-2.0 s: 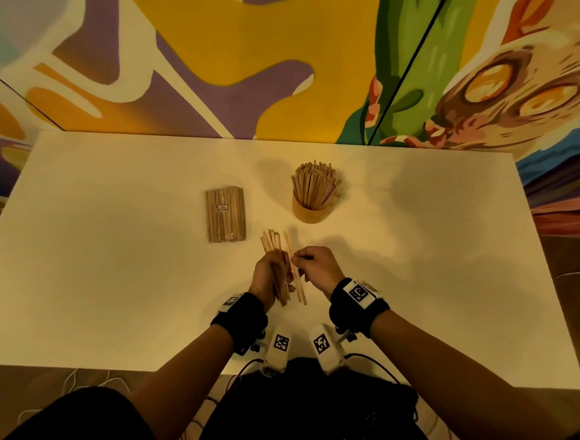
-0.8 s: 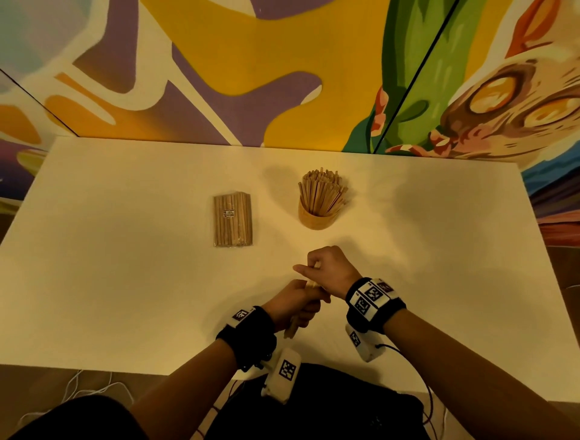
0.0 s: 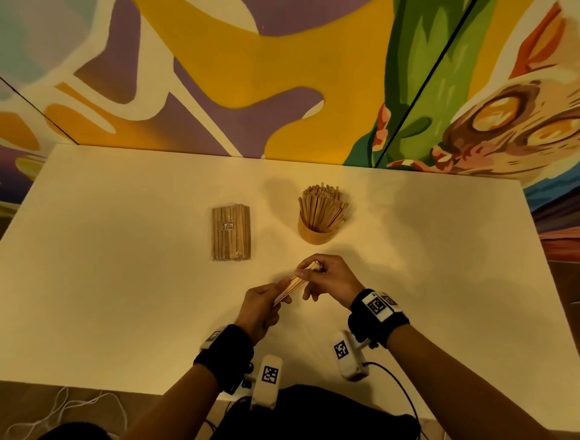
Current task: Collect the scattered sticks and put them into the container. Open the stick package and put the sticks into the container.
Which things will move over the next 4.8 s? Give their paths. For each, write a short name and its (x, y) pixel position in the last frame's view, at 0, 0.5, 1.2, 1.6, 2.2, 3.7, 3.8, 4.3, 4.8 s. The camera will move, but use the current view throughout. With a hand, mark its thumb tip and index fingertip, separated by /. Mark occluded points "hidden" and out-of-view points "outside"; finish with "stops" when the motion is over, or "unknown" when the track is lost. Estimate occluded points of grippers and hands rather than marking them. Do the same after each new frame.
bunch of wooden sticks: (295, 282) (314, 239) hidden hidden hidden hidden hidden hidden hidden
clear plastic stick package: (231, 232) (231, 232) (232, 231) (231, 234) (217, 233) (281, 287) (276, 286) (279, 274) (283, 267)
left hand: (285, 279)/(293, 293) (271, 241)/(283, 253) (237, 247)/(212, 234) (225, 243)/(220, 247) (204, 243)/(208, 227) (255, 266)/(253, 265) (252, 268)/(250, 267) (255, 262)/(253, 261) (236, 263)/(238, 258)
right hand: (296, 272)/(299, 271) (323, 230)/(324, 227) (311, 223)/(314, 227) (312, 220)/(312, 210) (301, 205)/(304, 212) (313, 281)/(297, 275) (314, 279)/(301, 269) (304, 283)/(289, 271) (359, 251)/(354, 240)

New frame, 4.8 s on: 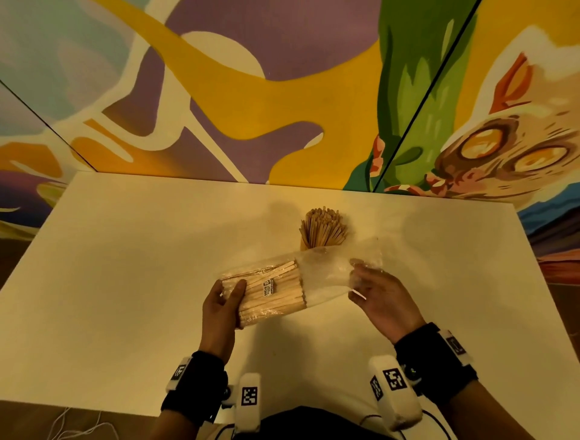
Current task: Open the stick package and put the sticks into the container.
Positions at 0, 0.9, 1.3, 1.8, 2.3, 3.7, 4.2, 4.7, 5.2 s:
clear plastic stick package: (285, 286) (286, 295) (280, 304) (274, 315) (274, 306) (298, 307) (294, 305) (300, 309) (300, 300)
bunch of wooden sticks: hidden hidden hidden hidden hidden hidden (313, 293) (316, 297) (337, 282)
left hand: (242, 282)/(243, 277) (239, 286)/(242, 286) (237, 289)/(239, 286) (235, 296)/(239, 295) (238, 285)/(242, 285) (251, 282)/(261, 288) (260, 285)/(266, 281) (273, 293)/(278, 290) (258, 289)/(264, 286)
right hand: (357, 270)/(352, 260) (372, 265)/(366, 272) (359, 295)/(343, 282) (319, 305)/(316, 332) (331, 293)/(319, 284) (335, 298)/(328, 299) (342, 299)/(334, 290) (333, 297)/(330, 299) (356, 282)/(351, 281)

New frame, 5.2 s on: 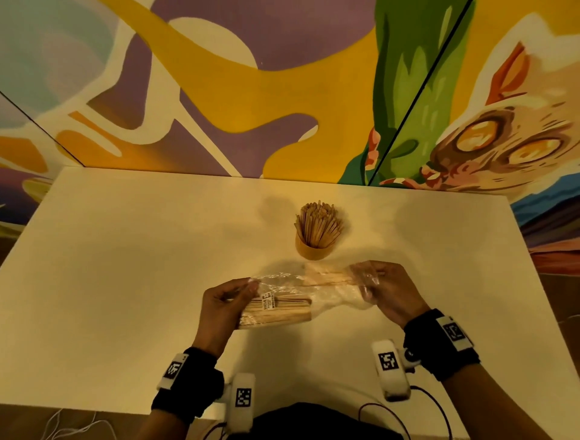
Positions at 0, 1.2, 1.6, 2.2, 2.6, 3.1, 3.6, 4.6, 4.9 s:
clear plastic stick package: (295, 297) (258, 300) (231, 303) (231, 303) (231, 303) (231, 303) (231, 303) (262, 304) (257, 306)
bunch of wooden sticks: (333, 278) (316, 296) (294, 302) (303, 294) (310, 271) (339, 225) hidden hidden hidden
left hand: (253, 286)/(259, 282) (218, 292)/(220, 287) (290, 284)/(297, 298) (296, 286)/(299, 292) (300, 266)/(305, 268) (302, 248)/(306, 246) (311, 256)/(314, 249) (242, 330)/(239, 295) (245, 328)/(244, 298)
right hand: (352, 277)/(347, 276) (334, 293)/(330, 293) (308, 292)/(305, 296) (310, 285)/(310, 284) (318, 266)/(318, 265) (343, 219)/(345, 220) (313, 241)/(319, 241) (299, 298)/(305, 305) (285, 298)/(295, 297)

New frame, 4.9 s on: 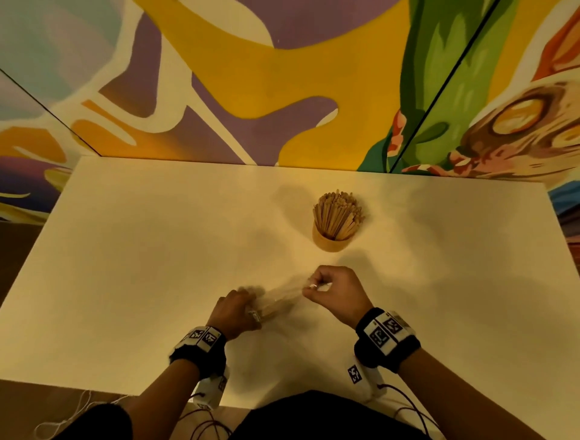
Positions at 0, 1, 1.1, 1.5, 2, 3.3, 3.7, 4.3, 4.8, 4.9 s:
clear plastic stick package: (275, 301) (294, 337) (291, 336) (295, 327) (307, 309) (316, 309) (323, 311) (324, 308) stops
left hand: (262, 320)/(260, 289) (277, 359)/(273, 344) (274, 354)/(264, 347) (267, 331)/(267, 314) (282, 308)/(282, 300) (286, 287)/(288, 294) (299, 298)/(299, 297) (294, 296)/(297, 290) (298, 296)/(293, 299) (302, 296)/(292, 299)
right hand: (303, 293)/(314, 292) (315, 317)/(305, 309) (317, 329)/(308, 309) (341, 290)/(320, 314) (347, 300)/(341, 289) (341, 295)/(326, 294) (341, 303)/(343, 304) (351, 293)/(347, 292) (354, 300)/(351, 299) (354, 303)/(348, 298)

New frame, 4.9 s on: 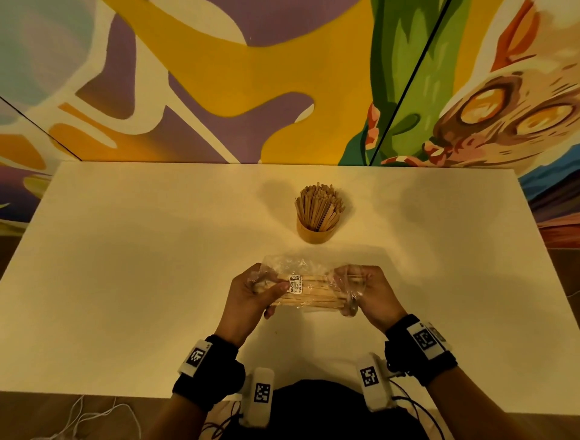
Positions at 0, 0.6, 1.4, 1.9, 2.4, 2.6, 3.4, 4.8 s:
clear plastic stick package: (304, 286) (304, 285) (263, 279) (250, 293) (227, 297) stops
bunch of wooden sticks: hidden (316, 282) (370, 275) (349, 290) (297, 307) (301, 295) (307, 266) hidden
left hand: (285, 284)/(275, 287) (277, 282)/(275, 283) (222, 295)/(223, 295) (204, 315)/(184, 307) (279, 278)/(302, 302) (281, 266)/(299, 292) (304, 268)/(305, 260) (270, 247)/(272, 244)
right hand: (336, 288)/(330, 284) (337, 274)/(333, 275) (384, 272)/(378, 272) (359, 284)/(354, 286) (304, 296)/(304, 299) (305, 278)/(307, 287) (318, 264)/(315, 262) (312, 231)/(309, 225)

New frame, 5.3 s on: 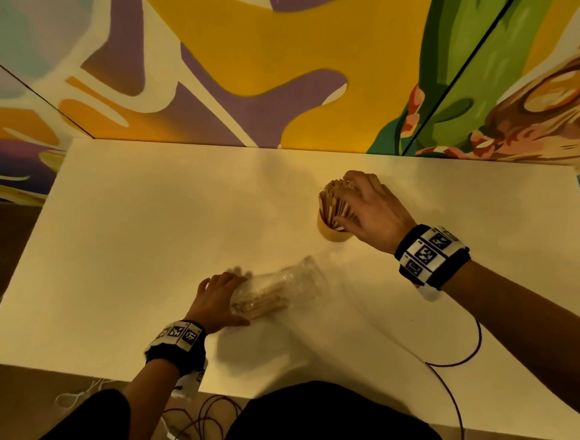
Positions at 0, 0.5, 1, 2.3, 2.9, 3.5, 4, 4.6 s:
clear plastic stick package: (275, 289) (294, 304) (300, 329) (291, 353) (306, 364) (319, 358) (329, 354) (324, 325)
bunch of wooden sticks: hidden hidden hidden hidden hidden hidden (331, 305) (374, 291)
left hand: (252, 322)/(244, 277) (268, 328)/(267, 311) (279, 338)/(277, 327) (263, 291)/(269, 284) (266, 294)/(266, 282) (286, 302)/(281, 292) (293, 293)/(297, 296) (258, 287)/(267, 298)
right hand: (340, 220)/(342, 196) (326, 299)/(332, 290) (327, 290)/(344, 295) (374, 251)/(339, 263) (351, 280)/(361, 331) (338, 310)/(335, 281) (344, 315)/(337, 297) (387, 293)/(383, 285)

